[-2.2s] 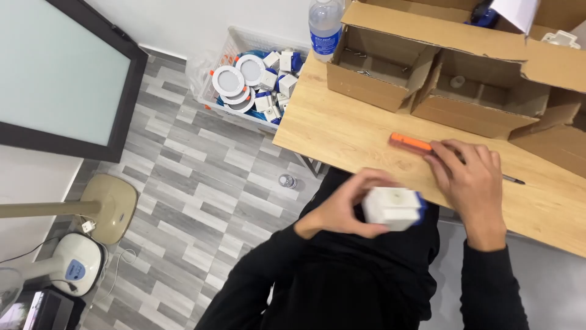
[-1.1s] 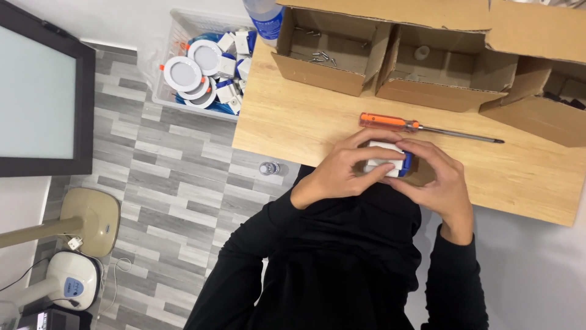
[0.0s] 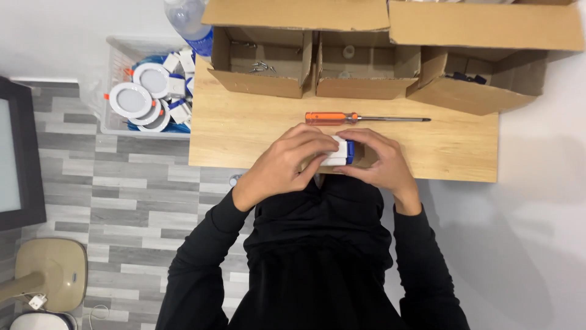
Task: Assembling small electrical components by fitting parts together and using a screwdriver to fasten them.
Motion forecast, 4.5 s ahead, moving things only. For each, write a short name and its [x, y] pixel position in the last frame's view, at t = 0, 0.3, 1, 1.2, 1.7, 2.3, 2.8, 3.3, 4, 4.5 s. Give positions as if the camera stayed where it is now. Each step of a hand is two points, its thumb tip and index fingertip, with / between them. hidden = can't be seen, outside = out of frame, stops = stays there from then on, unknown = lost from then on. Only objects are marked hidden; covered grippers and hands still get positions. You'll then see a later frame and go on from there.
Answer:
white and blue plastic socket housing: [336, 151] [335, 152] [336, 158] [338, 160] [341, 158] [336, 152] [337, 155] [339, 156] [332, 144] [334, 139]
small white plastic cap: hidden [328, 146] [329, 138] [328, 139] [326, 142] [316, 121] [281, 64] [314, 58] [291, 63] hidden
left hand: [323, 156]/[338, 148] [339, 153]/[338, 139] [344, 155]/[340, 142] [340, 165]/[349, 157] [343, 158]/[343, 148] [327, 140]/[320, 131] [265, 44]/[287, 107] [325, 88]/[311, 77] [273, 35]/[300, 67] [344, 57]/[333, 62]

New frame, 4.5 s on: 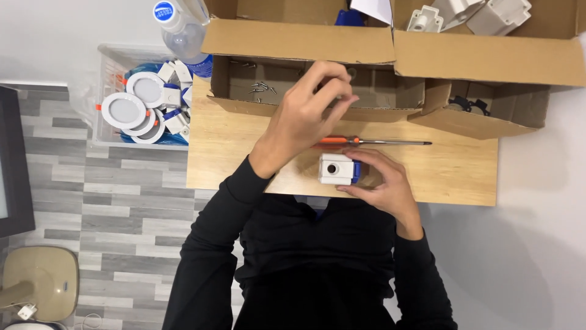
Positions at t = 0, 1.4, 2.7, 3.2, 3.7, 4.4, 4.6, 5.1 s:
white and blue plastic socket housing: [339, 170] [351, 168] [341, 171] stops
orange-handled screwdriver: [369, 141] [319, 154] [428, 211] [422, 209] [418, 209] stops
left hand: [353, 92]/[341, 98] [257, 192]/[252, 180] [358, 187]/[355, 166] stops
right hand: [337, 189]/[346, 154] [363, 209]/[371, 186] [491, 216]/[488, 210] [481, 213]/[482, 208] [456, 218]/[464, 208] [450, 218]/[458, 208] [450, 221]/[467, 205] [452, 213]/[461, 206]

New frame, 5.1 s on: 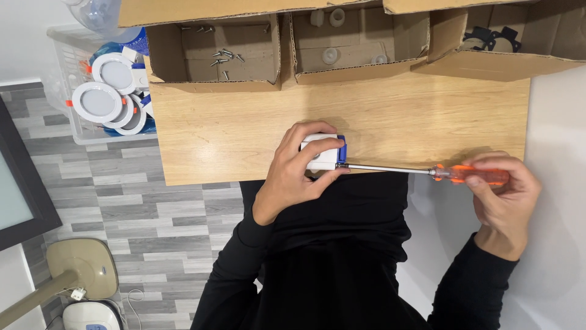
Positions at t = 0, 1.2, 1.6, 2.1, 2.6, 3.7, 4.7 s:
left hand: [349, 169]/[342, 142] [350, 169]/[341, 142] [347, 165]/[342, 142] [346, 164]/[341, 142] [347, 165]/[341, 142] [342, 168]/[343, 143] [341, 167]/[342, 164]
right hand: [468, 176]/[479, 167] [475, 162]/[456, 169] [459, 191]/[475, 180] [467, 187]/[467, 175] [477, 166]/[460, 175] [465, 193]/[479, 188] [466, 196]/[484, 198]

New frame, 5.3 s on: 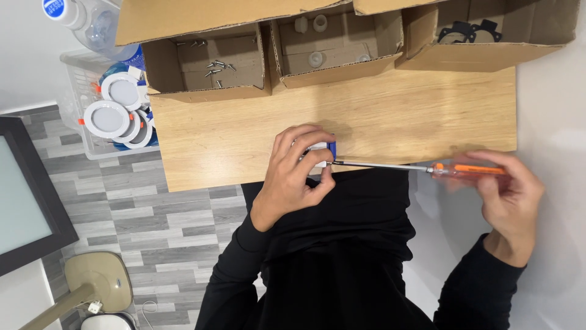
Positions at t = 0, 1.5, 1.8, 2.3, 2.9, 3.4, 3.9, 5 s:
orange-handled screwdriver: [421, 169] [439, 157] [441, 143] [430, 164] [422, 163] [417, 165] stops
small metal screw: [329, 163] hidden hidden [232, 53] stops
left hand: [327, 164]/[329, 160] [223, 88]/[224, 90] [339, 176]/[323, 126] [336, 163]/[327, 143] [337, 169]/[330, 143] stops
right hand: [480, 171]/[470, 156] [491, 177]/[499, 167] [502, 178]/[504, 158] [491, 174]/[491, 162] [479, 169]/[480, 159] [449, 182]/[464, 166] [454, 176]/[458, 163] [461, 160]/[456, 162]

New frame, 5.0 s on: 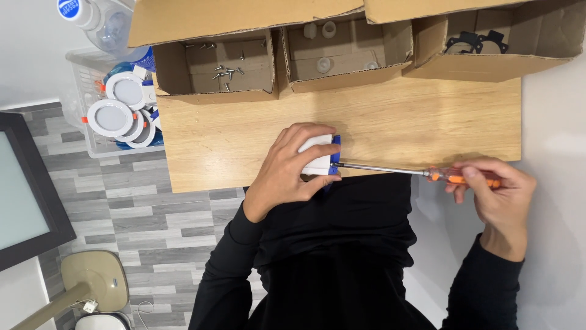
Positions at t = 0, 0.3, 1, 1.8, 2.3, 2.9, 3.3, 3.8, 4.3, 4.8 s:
orange-handled screwdriver: [418, 172] [420, 170] [422, 171] [422, 174] [425, 174] [427, 173] [429, 173] [439, 175] [450, 172] [447, 160]
left hand: [342, 176]/[339, 150] [342, 175]/[339, 150] [342, 174]/[339, 150] [331, 166]/[337, 151] [334, 166]/[338, 151] [335, 166]/[337, 152] [336, 168]/[337, 153] [338, 162]/[337, 151] [330, 155]/[326, 156] [282, 130]/[266, 129]
right hand: [466, 168]/[462, 170] [454, 188]/[469, 173] [480, 170]/[470, 158] [470, 172]/[466, 164] [462, 191]/[475, 184] [469, 182]/[473, 172] [466, 187]/[476, 190] [475, 186]/[484, 199] [489, 190]/[503, 198] [483, 188]/[506, 181]

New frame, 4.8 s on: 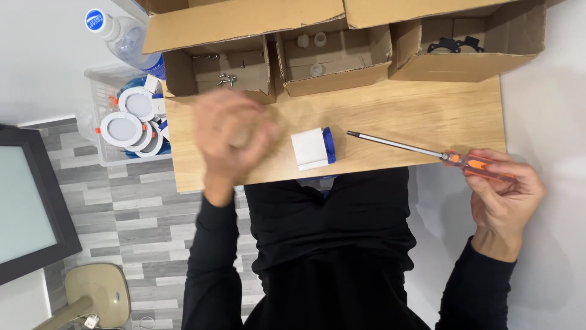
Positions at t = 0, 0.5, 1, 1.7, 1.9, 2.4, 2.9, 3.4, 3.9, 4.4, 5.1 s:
orange-handled screwdriver: [434, 154] [433, 159] [423, 160] [420, 161] [419, 160] [414, 164] stops
left hand: [275, 120]/[261, 120] [336, 160]/[321, 127] [328, 156]/[322, 148] [326, 156]/[326, 147] [326, 157]/[327, 148] [325, 159]/[330, 148] [325, 160]/[329, 148] [326, 160]/[330, 150] [326, 158]/[330, 148] [325, 159]/[329, 148] [327, 163]/[331, 151]
right hand: [469, 178]/[490, 171] [499, 162]/[497, 156] [482, 164]/[484, 156] [480, 163]/[479, 156] [477, 160]/[474, 152] [460, 171]/[464, 157] [472, 167]/[455, 149] [453, 176]/[471, 159] [451, 165]/[455, 156] [455, 148]/[441, 161] [455, 160]/[453, 163]

